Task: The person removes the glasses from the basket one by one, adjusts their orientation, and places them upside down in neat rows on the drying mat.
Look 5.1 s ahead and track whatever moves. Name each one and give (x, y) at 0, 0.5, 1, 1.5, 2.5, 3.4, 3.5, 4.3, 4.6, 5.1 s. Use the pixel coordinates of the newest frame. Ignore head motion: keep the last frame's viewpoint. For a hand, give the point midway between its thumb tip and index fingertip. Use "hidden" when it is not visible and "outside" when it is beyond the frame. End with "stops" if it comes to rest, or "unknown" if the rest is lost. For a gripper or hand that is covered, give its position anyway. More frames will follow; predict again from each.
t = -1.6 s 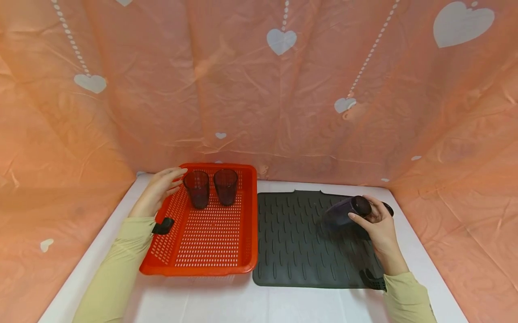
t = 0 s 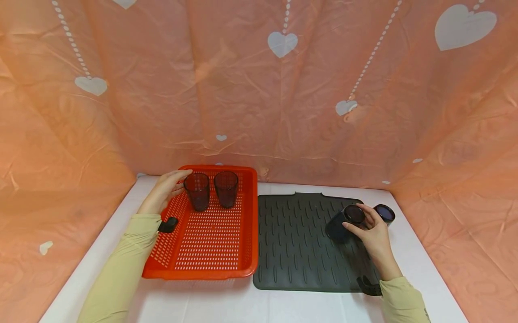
dark translucent drinking glass: (197, 192) (197, 192) (197, 192) (197, 192) (198, 192) (196, 195) (196, 196) (196, 203) stops
left hand: (187, 170) (188, 169) (192, 173) (196, 179) (197, 182) (194, 186) (193, 188) (191, 193) stops

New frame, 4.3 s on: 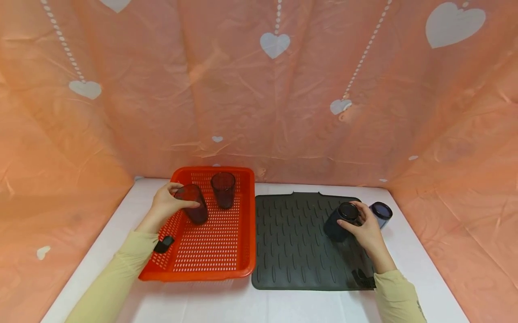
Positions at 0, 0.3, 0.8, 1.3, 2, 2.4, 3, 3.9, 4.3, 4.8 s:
dark translucent drinking glass: (193, 204) (194, 205) (194, 204) (195, 201) (207, 194) (220, 188) (236, 188) (255, 189) (256, 189) (261, 190)
left hand: (188, 194) (187, 195) (184, 193) (182, 191) (186, 186) (197, 181) (212, 183) (230, 184) (232, 184) (237, 184)
right hand: (342, 212) (342, 212) (342, 211) (342, 211) (343, 211) (343, 211) (344, 210) (344, 206) (345, 196) (336, 184)

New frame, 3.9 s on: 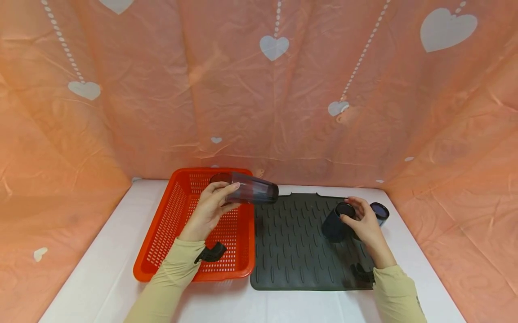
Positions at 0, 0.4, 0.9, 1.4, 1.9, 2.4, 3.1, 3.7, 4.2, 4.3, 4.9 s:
dark translucent drinking glass: (253, 189) (255, 190) (260, 190) (269, 192) (276, 193) (281, 196) (282, 197) (285, 197) (290, 196) (292, 196) (302, 197)
left hand: (229, 184) (231, 185) (236, 184) (247, 185) (254, 187) (258, 189) (259, 190) (262, 192) (261, 194) (258, 193) (237, 188)
right hand: (342, 207) (342, 196) (334, 184) (320, 183) (309, 185) (302, 186) (290, 195) (293, 195) (301, 190) (303, 189) (315, 189)

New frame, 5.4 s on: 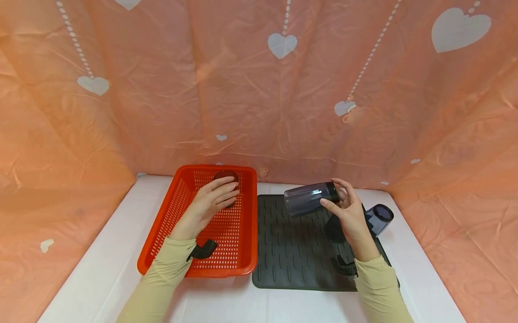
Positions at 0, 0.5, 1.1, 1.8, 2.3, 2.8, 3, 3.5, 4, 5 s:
dark translucent drinking glass: (311, 198) (315, 200) (320, 202) (320, 206) (319, 210) (316, 214) (314, 215) (313, 219) (312, 221) (309, 222)
left hand: (229, 182) (215, 181) (207, 179) (203, 176) (204, 173) (209, 170) (212, 171) (217, 170) (217, 168) (226, 177)
right hand: (324, 189) (328, 190) (330, 192) (328, 197) (324, 200) (316, 204) (314, 206) (313, 210) (311, 213) (307, 212)

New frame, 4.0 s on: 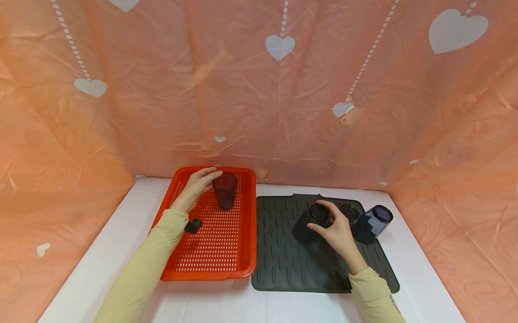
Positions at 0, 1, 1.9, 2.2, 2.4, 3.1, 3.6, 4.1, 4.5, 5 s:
dark translucent drinking glass: (225, 191) (225, 191) (225, 190) (225, 191) (225, 193) (223, 199) (222, 204) (221, 209) (219, 211) (218, 204)
left hand: (215, 170) (224, 179) (224, 181) (224, 182) (224, 183) (223, 191) (221, 196) (220, 201) (216, 200) (211, 191)
right hand: (310, 214) (306, 214) (306, 212) (306, 212) (306, 213) (308, 211) (308, 210) (308, 209) (310, 205) (312, 198)

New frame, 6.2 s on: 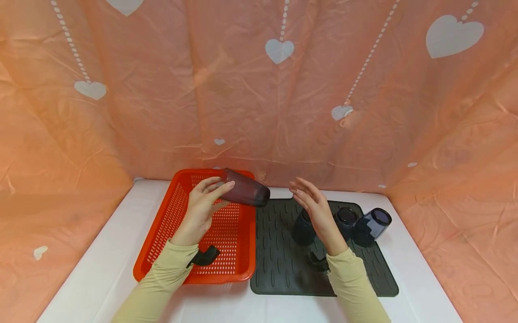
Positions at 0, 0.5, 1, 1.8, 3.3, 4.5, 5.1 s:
dark translucent drinking glass: (245, 188) (257, 189) (266, 191) (273, 193) (289, 192) (286, 201) (283, 208)
left hand: (222, 180) (232, 182) (242, 184) (248, 188) (248, 192) (212, 182) (210, 181)
right hand: (294, 184) (289, 186) (287, 186) (280, 193) (301, 186) (294, 192) (285, 199)

